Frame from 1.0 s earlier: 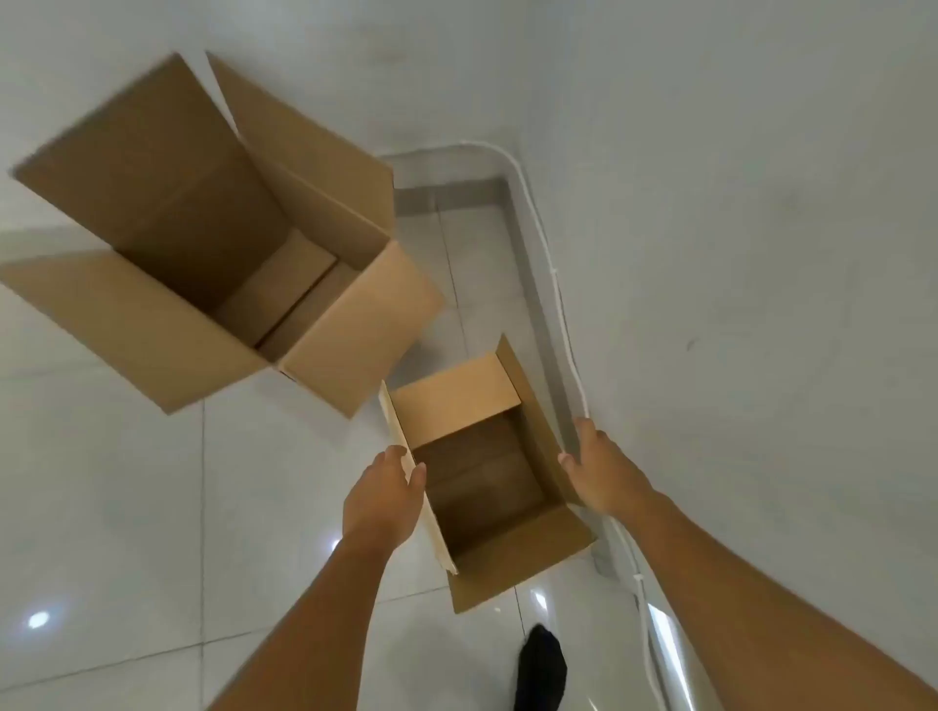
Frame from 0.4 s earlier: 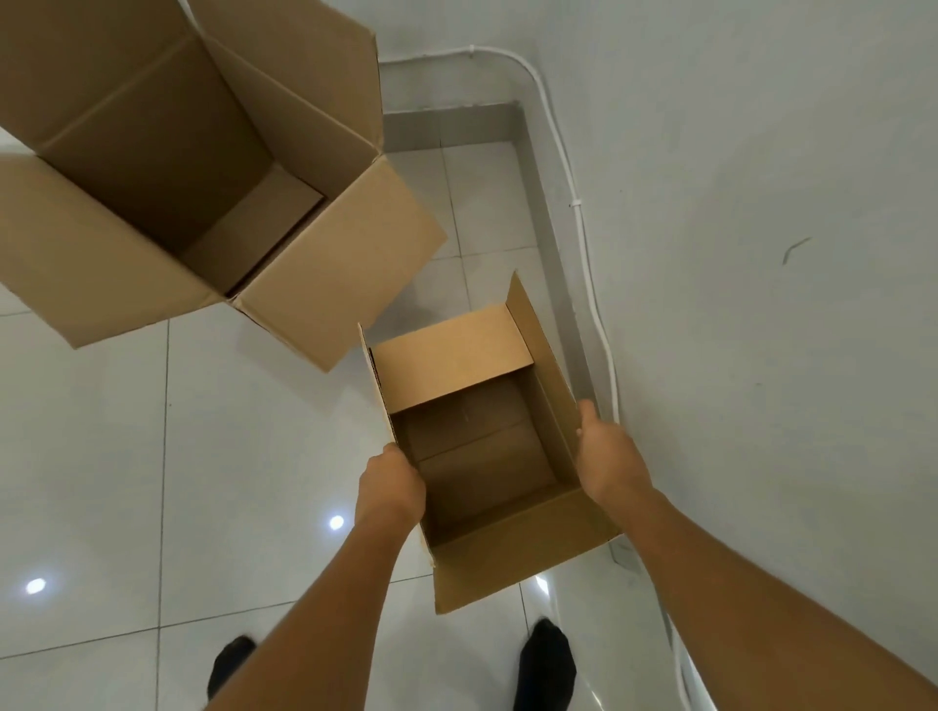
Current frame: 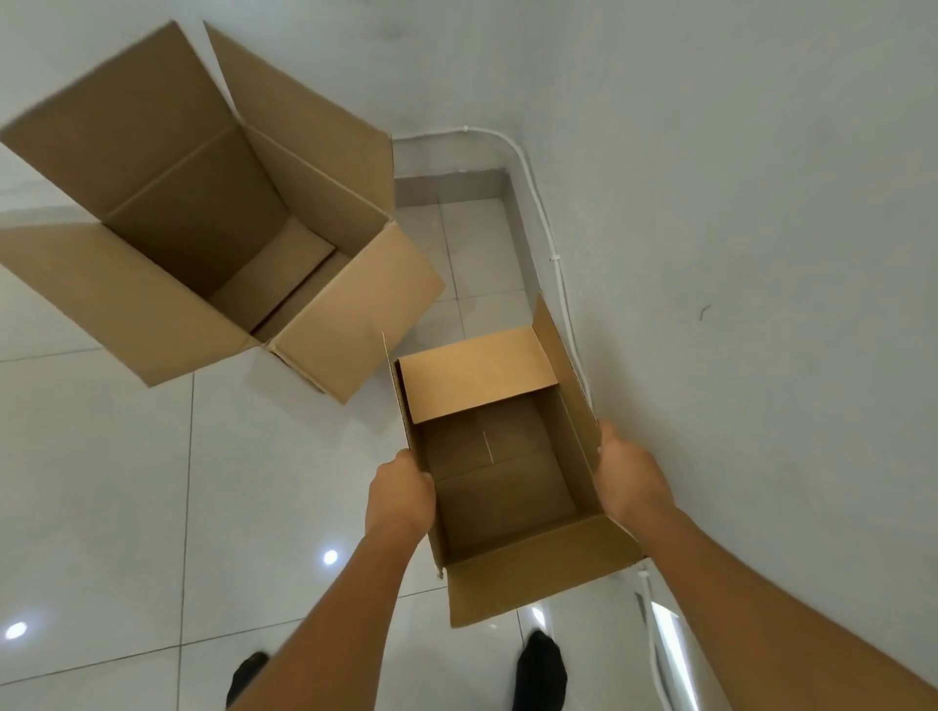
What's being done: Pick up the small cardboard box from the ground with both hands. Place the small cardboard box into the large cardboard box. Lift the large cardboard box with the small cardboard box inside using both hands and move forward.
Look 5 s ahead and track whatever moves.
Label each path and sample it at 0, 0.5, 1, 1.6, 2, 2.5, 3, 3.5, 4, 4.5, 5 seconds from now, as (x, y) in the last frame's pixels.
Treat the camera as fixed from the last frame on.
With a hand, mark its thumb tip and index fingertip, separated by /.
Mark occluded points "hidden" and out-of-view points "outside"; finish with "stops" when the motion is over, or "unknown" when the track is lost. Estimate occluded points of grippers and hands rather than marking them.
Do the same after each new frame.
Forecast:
small cardboard box: (501, 462) (452, 335) (91, 86) (168, 131) (218, 194) (257, 242) (259, 246) (259, 246) (214, 259) (107, 276) outside
large cardboard box: (246, 237) (246, 237) (246, 237) (246, 237) (246, 237) (246, 237) (246, 237) (282, 277) (258, 272) (191, 269) (43, 287)
left hand: (416, 467)/(418, 468) (302, 341)/(316, 362) outside (24, 122)/(46, 137) (122, 200)/(137, 203) (182, 229)/(176, 221) (268, 280)/(268, 278) (280, 330)/(286, 334) (174, 351)/(197, 350) (33, 374)/(71, 368) outside
right hand: (614, 465)/(605, 423) (636, 314)/(626, 260) (313, 20)/outside (281, 55)/(271, 40) (297, 128)/(292, 121) (333, 189)/(310, 162) (379, 224)/(347, 210) (368, 243)/(340, 220) (318, 299)/(316, 293) (219, 327)/(203, 319) (51, 350)/(34, 342)

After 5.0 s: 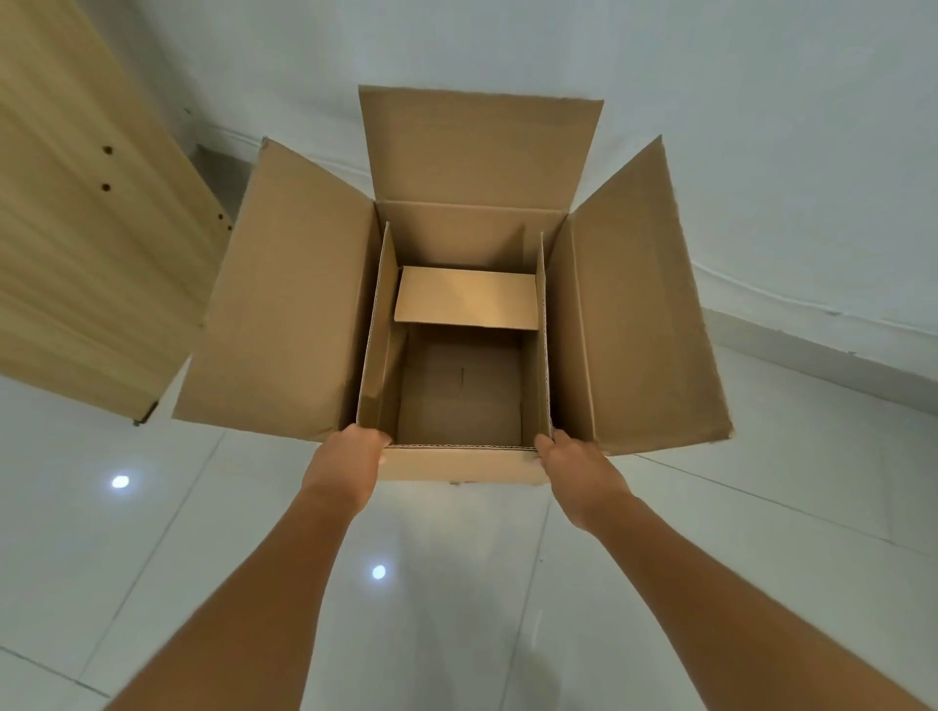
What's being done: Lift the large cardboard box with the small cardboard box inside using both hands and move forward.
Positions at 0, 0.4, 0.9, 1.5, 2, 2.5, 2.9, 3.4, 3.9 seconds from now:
small cardboard box: (462, 359) (390, 316) (365, 279) (335, 278) (251, 259) (217, 239) (226, 220) (223, 216) (211, 217)
large cardboard box: (466, 325) (376, 278) (346, 227) (315, 233) (231, 213) (204, 200) (224, 184) (228, 186) (223, 195)
left hand: (365, 451)/(383, 444) (289, 400)/(306, 396) (262, 349)/(276, 358) (229, 337)/(245, 343) (143, 319)/(158, 325) (112, 295)/(96, 298) (123, 264)/(141, 261) (116, 263)/(134, 264) (91, 270)/(116, 257)
right hand: (569, 478)/(543, 451) (483, 429)/(462, 399) (444, 396)/(432, 370) (388, 395)/(385, 378) (294, 368)/(294, 353) (264, 357)/(260, 333) (256, 333)/(258, 301) (244, 341)/(252, 303) (227, 326)/(249, 285)

